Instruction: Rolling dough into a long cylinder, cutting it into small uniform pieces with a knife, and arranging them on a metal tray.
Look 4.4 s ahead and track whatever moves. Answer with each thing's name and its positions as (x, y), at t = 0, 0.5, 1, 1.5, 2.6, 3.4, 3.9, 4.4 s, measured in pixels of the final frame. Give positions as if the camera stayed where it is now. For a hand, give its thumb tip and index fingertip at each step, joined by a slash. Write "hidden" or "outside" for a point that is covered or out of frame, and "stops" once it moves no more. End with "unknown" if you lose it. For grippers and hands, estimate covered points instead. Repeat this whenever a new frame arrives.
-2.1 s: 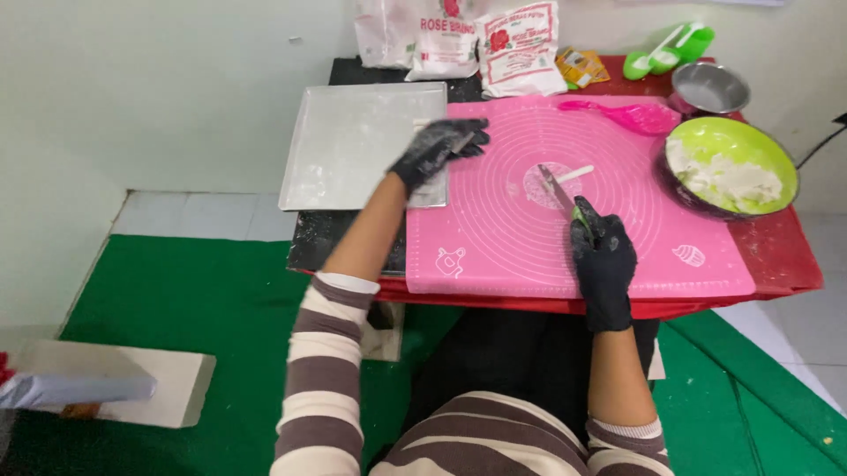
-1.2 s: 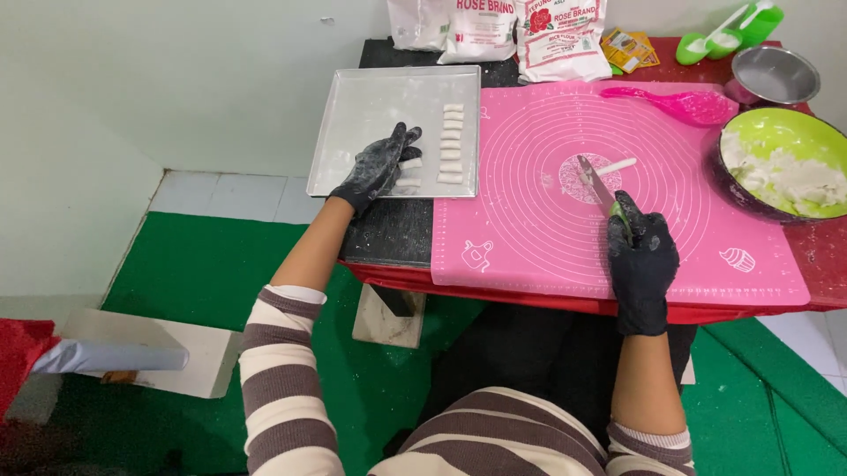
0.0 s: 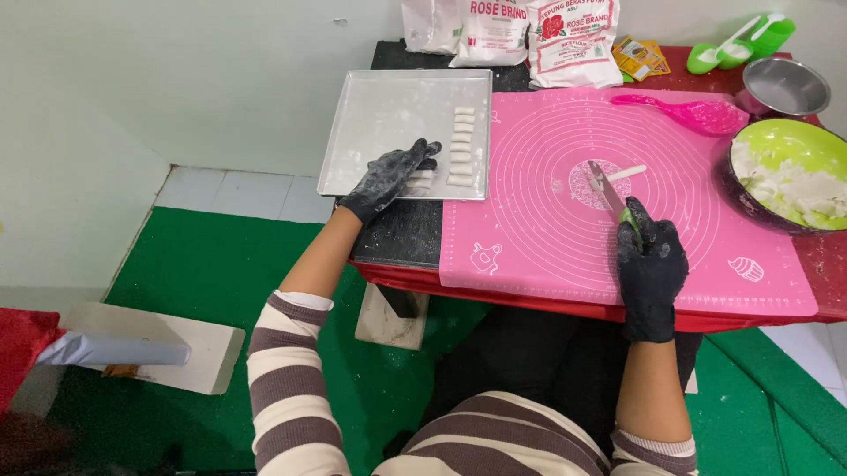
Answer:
knife with green handle: (618, 204) (645, 201) (642, 195) (640, 200) (633, 203) stops
left hand: (438, 136)/(436, 156) (442, 99)/(457, 105) (607, 158)/(602, 145) (581, 163)/(579, 157) (589, 161)/(583, 161) (589, 159)/(582, 159) (582, 160)/(578, 160) (582, 161)/(577, 159)
right hand: (625, 224)/(636, 203) (644, 223)/(663, 214) (651, 216)/(668, 194) (648, 220)/(662, 196) (639, 226)/(651, 207) (645, 218)/(671, 199) (639, 220)/(655, 204) (639, 218)/(657, 204)

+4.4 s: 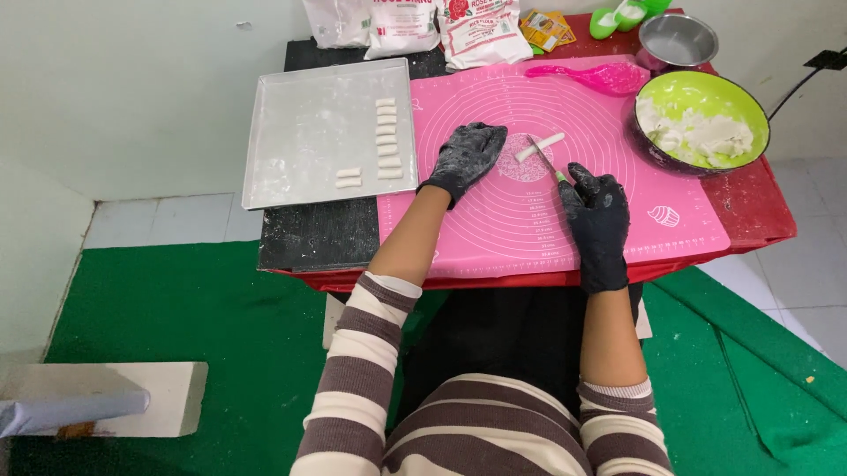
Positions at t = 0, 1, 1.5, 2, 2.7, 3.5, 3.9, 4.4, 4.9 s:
small white dough piece: (525, 155) (525, 155) (526, 149) (526, 142) (528, 142) (511, 137) (502, 110) (521, 127) (522, 122)
left hand: (503, 136)/(500, 135) (505, 138)/(503, 134) (523, 157)/(521, 143) (529, 150)/(523, 143) (528, 152)/(523, 144) (508, 123)/(505, 127) (487, 109)/(503, 102) (510, 117)/(526, 110) (515, 125)/(525, 112)

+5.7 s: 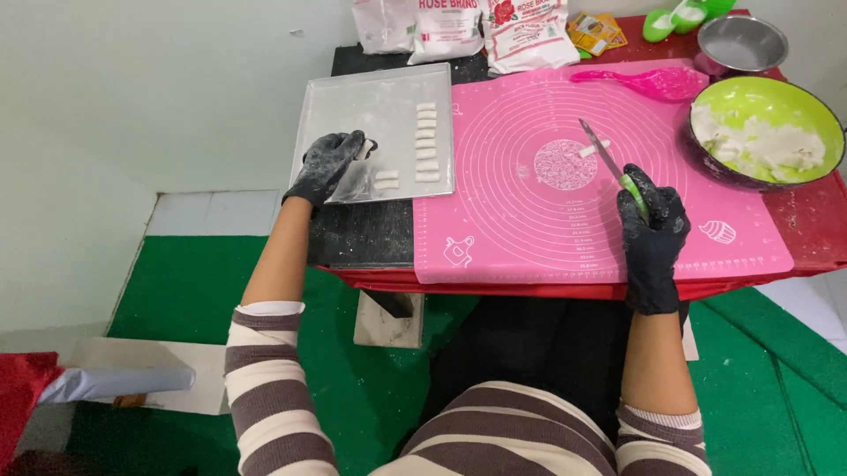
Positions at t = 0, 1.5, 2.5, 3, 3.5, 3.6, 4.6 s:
knife with green handle: (619, 173) (622, 174) (622, 174) (622, 174) (621, 174) (621, 174) (643, 166)
small white dough piece: (364, 149) (384, 161) (389, 164) (395, 165) hidden hidden (390, 166)
left hand: (365, 136)/(357, 143) (384, 136)/(380, 162) (390, 143)/(382, 158) (386, 148)/(391, 141) (405, 147)/(402, 133) (406, 158)/(404, 159) (582, 96)/(578, 66)
right hand: (619, 194)/(635, 175) (621, 192)/(635, 177) (621, 194)/(635, 180) (624, 194)/(636, 179) (622, 194)/(635, 178) (621, 193)/(635, 178) (650, 191)/(664, 164)

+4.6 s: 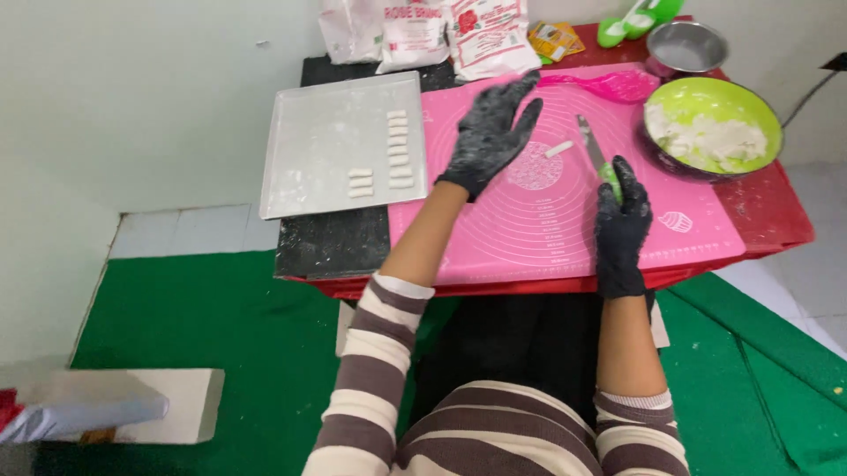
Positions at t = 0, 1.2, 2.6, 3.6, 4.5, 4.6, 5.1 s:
knife with green handle: (602, 164) (586, 169) (579, 173) (606, 165) (604, 168) (605, 166) (599, 161)
left hand: (541, 101)/(536, 72) (576, 145)/(567, 135) (551, 123)/(550, 141) (567, 143)/(554, 136) (563, 145)/(569, 143) (561, 143)/(567, 143) (550, 136)/(562, 130)
right hand: (610, 187)/(621, 162) (590, 191)/(598, 169) (584, 197)/(592, 178) (609, 189)/(621, 171) (607, 188)/(617, 171) (607, 188)/(616, 171) (597, 192)/(612, 165)

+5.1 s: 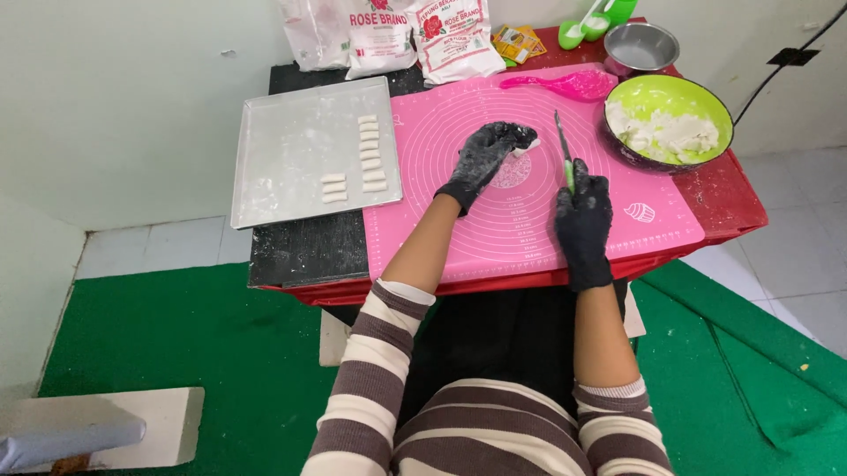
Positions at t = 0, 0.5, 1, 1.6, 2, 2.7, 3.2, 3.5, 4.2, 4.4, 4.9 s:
knife with green handle: (566, 157) (566, 171) (563, 174) (559, 179) (559, 179) (563, 173) (528, 159) (517, 159) (522, 159) (524, 161) (521, 170)
left hand: (517, 135)/(528, 129) (521, 137)/(536, 129) (531, 160)/(531, 147) (535, 150)/(541, 153) (525, 143)/(528, 131) (519, 131)/(525, 127) (524, 133)/(523, 127) (521, 134)/(522, 125) (529, 150)/(533, 144) (537, 149)/(533, 146) (528, 153)/(526, 150)
right hand: (566, 188)/(578, 161) (558, 194)/(580, 161) (532, 157)/(529, 133) (582, 128)/(587, 118) (662, 130)/(688, 116) (564, 186)/(573, 176) (536, 181)/(551, 175) (528, 182)/(541, 164) (519, 177)/(541, 160) (520, 181)/(540, 165) (533, 158)/(545, 145)

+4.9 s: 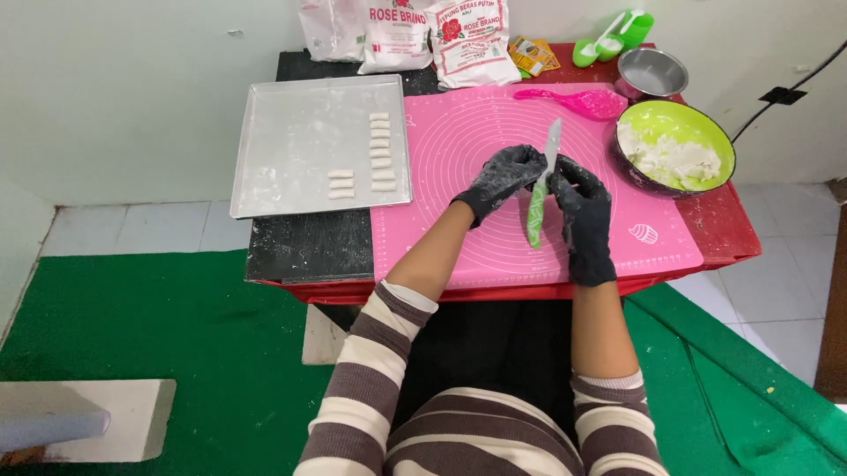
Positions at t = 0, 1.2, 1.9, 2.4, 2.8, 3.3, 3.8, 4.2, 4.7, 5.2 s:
knife with green handle: (543, 182) (543, 189) (548, 190) (544, 190) (540, 184) (543, 184) (539, 171) (548, 156) stops
left hand: (544, 165)/(542, 162) (557, 168)/(558, 171) (562, 172)/(561, 175) (563, 169)/(556, 178) (554, 165)/(552, 172) (557, 160)/(552, 173) (554, 150)/(549, 160) (553, 168)/(545, 167) (555, 163)/(543, 172) (557, 169)/(547, 172)
right hand: (548, 171)/(560, 159) (568, 150)/(568, 151) (582, 138)/(584, 143) (659, 116)/(659, 119) (670, 133)/(686, 133) (661, 134)/(672, 146) (597, 149)/(591, 138) (548, 147)/(560, 152) (560, 151)/(556, 150) (579, 137)/(566, 130)

